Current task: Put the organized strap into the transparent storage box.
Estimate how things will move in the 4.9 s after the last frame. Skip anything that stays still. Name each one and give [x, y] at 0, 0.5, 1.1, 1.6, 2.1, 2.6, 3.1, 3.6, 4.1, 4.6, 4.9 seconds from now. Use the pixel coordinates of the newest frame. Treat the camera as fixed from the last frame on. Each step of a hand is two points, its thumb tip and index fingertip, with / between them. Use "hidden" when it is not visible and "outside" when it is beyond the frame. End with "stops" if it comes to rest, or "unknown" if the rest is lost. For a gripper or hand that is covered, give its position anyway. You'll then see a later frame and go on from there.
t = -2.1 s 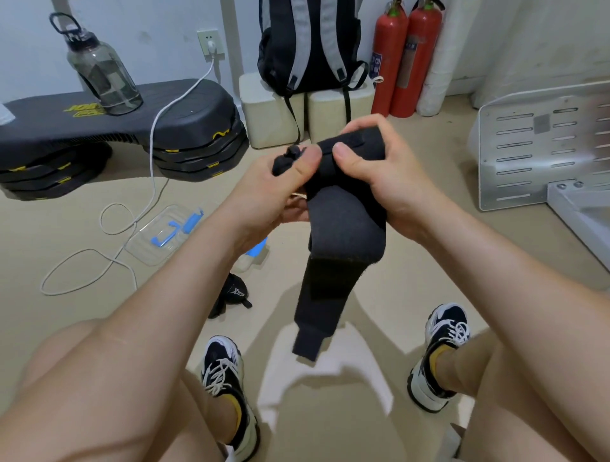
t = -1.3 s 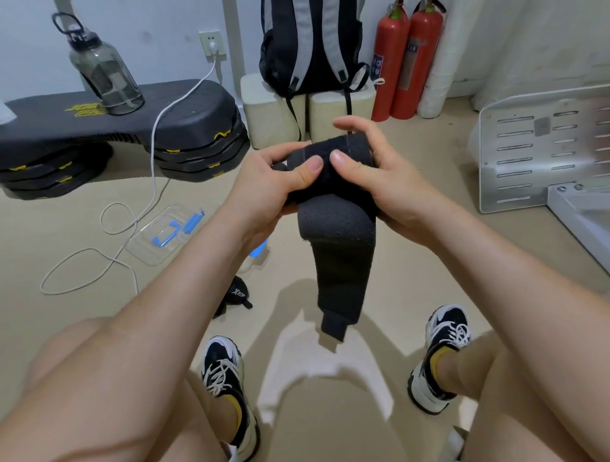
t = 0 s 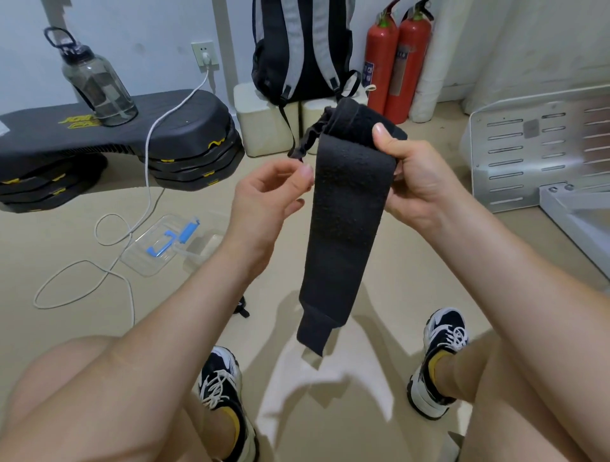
black wrist strap with lettering: [353, 157] [357, 165] [361, 160] [366, 141] [336, 166] [332, 185] [328, 183] [323, 178] [328, 182] [323, 182] [329, 182]
left hand: [311, 172]/[307, 173] [352, 229]/[355, 224] [352, 242]/[354, 245] [333, 284]/[319, 268] [328, 173]/[342, 182] [334, 196]/[341, 216] [319, 174]/[310, 152] [323, 178]/[315, 152] [328, 196]/[319, 145] [319, 168]/[313, 157] [332, 192]/[320, 154]
right hand: [368, 133]/[365, 136] [363, 147]/[363, 138] [370, 139]/[383, 122] [376, 131]/[382, 110] [338, 169]/[346, 127] [331, 190]/[335, 151] [331, 191]/[324, 144] [329, 195]/[317, 184] [331, 158]/[310, 175] [327, 154]/[313, 158] [334, 146]/[313, 172]

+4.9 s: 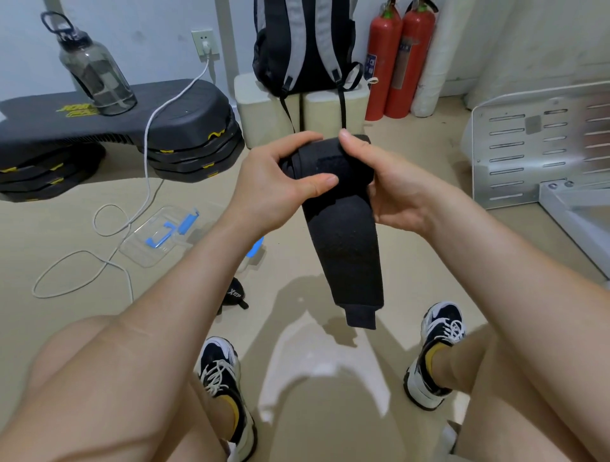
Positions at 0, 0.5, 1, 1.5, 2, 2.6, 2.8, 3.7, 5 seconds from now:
black wrist strap with lettering: [332, 171] [336, 171] [345, 157] [349, 156] [326, 181] [318, 165] [319, 175] [322, 188] [323, 196]
left hand: [334, 181]/[323, 143] [334, 185]/[318, 124] [338, 186]/[342, 189] [321, 192]/[336, 173] [318, 177]/[324, 152] [302, 163]/[307, 160] [310, 176]/[314, 163] [318, 172]/[316, 160] [308, 169]/[320, 168]
right hand: [337, 134]/[316, 161] [331, 146]/[326, 139] [335, 161]/[351, 124] [353, 168]/[360, 122] [350, 148]/[347, 133] [334, 144]/[316, 158] [321, 178]/[313, 161] [323, 198]/[316, 168] [335, 195]/[316, 173]

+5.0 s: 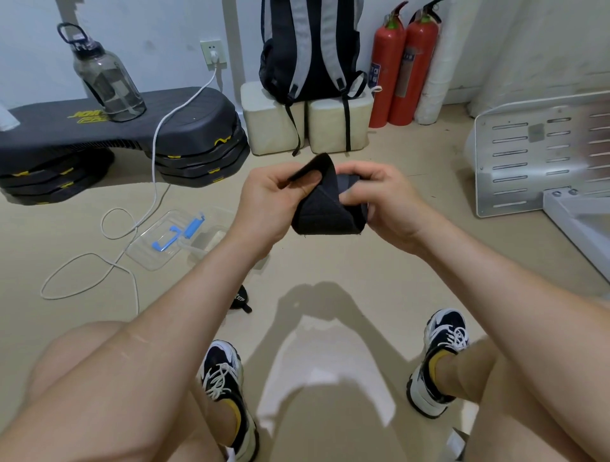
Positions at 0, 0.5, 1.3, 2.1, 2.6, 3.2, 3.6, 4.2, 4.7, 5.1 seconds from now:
black wrist strap with lettering: [327, 202] [327, 201] [325, 204] [314, 201] [311, 191] [316, 186] [280, 261] [268, 295] [251, 287] [251, 287]
transparent storage box with blue latches: [212, 236] [212, 236] [212, 236] [212, 236] [212, 236] [212, 236] [212, 236] [212, 236] [214, 217] [244, 215]
left hand: [313, 176]/[324, 175] [314, 178]/[328, 172] [317, 177]/[315, 172] [306, 164]/[305, 177] [314, 153]/[309, 171] [331, 179]/[314, 160] [290, 269]/[284, 238] [271, 307]/[267, 290] [243, 269]/[235, 257] [283, 282]/[293, 274]
right hand: [339, 201]/[321, 180] [330, 191]/[319, 173] [334, 193]/[316, 173] [317, 166]/[325, 171] [327, 162]/[319, 174] [321, 170]/[304, 176] [295, 240]/[281, 246] [284, 281]/[276, 277] [269, 267]/[270, 257] [288, 277]/[284, 263]

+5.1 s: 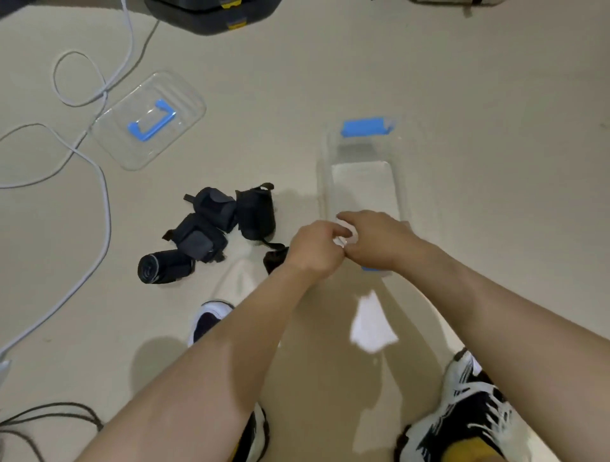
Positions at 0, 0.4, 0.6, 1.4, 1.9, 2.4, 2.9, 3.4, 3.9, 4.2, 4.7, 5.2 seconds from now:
black wrist strap with lettering: [275, 260] [275, 260] [300, 267] [328, 202] [333, 222] [331, 207] [336, 208] [341, 208] [345, 200] [343, 198] [342, 199] [348, 197]
rolled black strap with loop: [255, 212] [255, 212] [255, 212] [255, 212] [255, 212] [271, 210] [329, 197] [329, 225] [336, 230] [330, 224] [320, 214] [309, 203]
transparent storage box with blue latches: [367, 191] [428, 262] [412, 249] [382, 250] [358, 240] [346, 240] [356, 245] [355, 239] [348, 239] [346, 236] stops
left hand: [332, 246]/[349, 232] [331, 272]/[354, 251] [301, 285]/[291, 238] [335, 221]/[309, 184] [275, 201]/[281, 168] [289, 203]/[280, 184] [339, 224]/[332, 171] [329, 228]/[336, 227] [326, 226]/[326, 203] [328, 223]/[323, 209] [317, 212]/[323, 203] [206, 230]/[191, 215]
right hand: [343, 241]/[336, 210] [360, 275]/[357, 252] [326, 285]/[353, 252] [361, 276]/[363, 216] [332, 242]/[338, 208] [353, 205]/[353, 202] [341, 210]/[343, 192] [334, 211]/[330, 196] [348, 208]/[344, 181] [356, 223]/[356, 205] [338, 214]/[343, 187] [223, 218]/[202, 189]

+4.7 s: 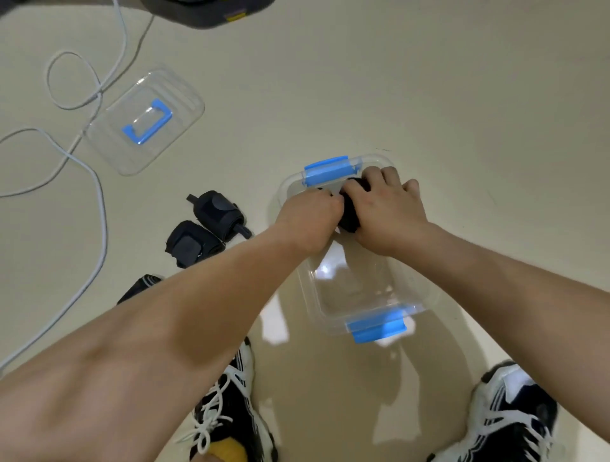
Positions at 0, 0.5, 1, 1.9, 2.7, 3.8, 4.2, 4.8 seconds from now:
rolled black strap with grey tab: [218, 213] [205, 216] [216, 210] [389, 250] [365, 243] [384, 244] stops
rolled black strap with grey tab: [193, 244] [202, 256] [210, 249] [320, 264] [344, 259] [335, 255] stops
rolled black strap with pale edge: [140, 288] [140, 288] [140, 288] [140, 288] [140, 288] [191, 271] [346, 281] [354, 298]
transparent storage box with blue latches: [353, 246] [353, 246] [353, 246] [353, 246] [353, 246] [353, 246] [351, 247] [368, 241]
left hand: [324, 218]/[331, 208] [203, 240]/[188, 223] [213, 268]/[207, 235] [344, 278]/[342, 252] [345, 247]/[343, 227] [206, 251]/[211, 257] [301, 260]/[306, 253] [328, 288]/[341, 279]
right hand: [348, 220]/[353, 190] [221, 227]/[198, 196] [214, 233]/[204, 216] [390, 265]/[375, 226] [399, 269]/[370, 247] [187, 283]/[208, 245] [354, 284]/[342, 254] [366, 280]/[358, 278]

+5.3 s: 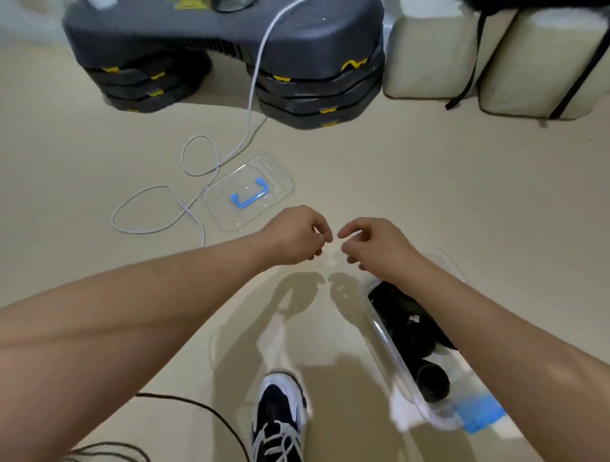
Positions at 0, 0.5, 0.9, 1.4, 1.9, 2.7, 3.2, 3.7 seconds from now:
transparent storage box with blue latches: [434, 343] [434, 343] [434, 343] [434, 343] [434, 343] [393, 326] [396, 324] [401, 328]
transparent lid with blue handle: [248, 192] [248, 192] [276, 184] [370, 208] [455, 314] [427, 319] stops
left hand: [315, 234]/[331, 243] [233, 234]/[237, 225] [238, 215]/[247, 208] [313, 142]/[308, 144] [410, 254]/[410, 228] [377, 278]/[368, 270] [375, 280]/[358, 292] [380, 303]/[375, 315]
right hand: [348, 245]/[337, 238] [266, 230]/[258, 208] [289, 211]/[259, 179] [391, 199]/[396, 186] [572, 371]/[587, 377] [513, 362]/[514, 350] [507, 352]/[507, 353] [510, 339]/[513, 358]

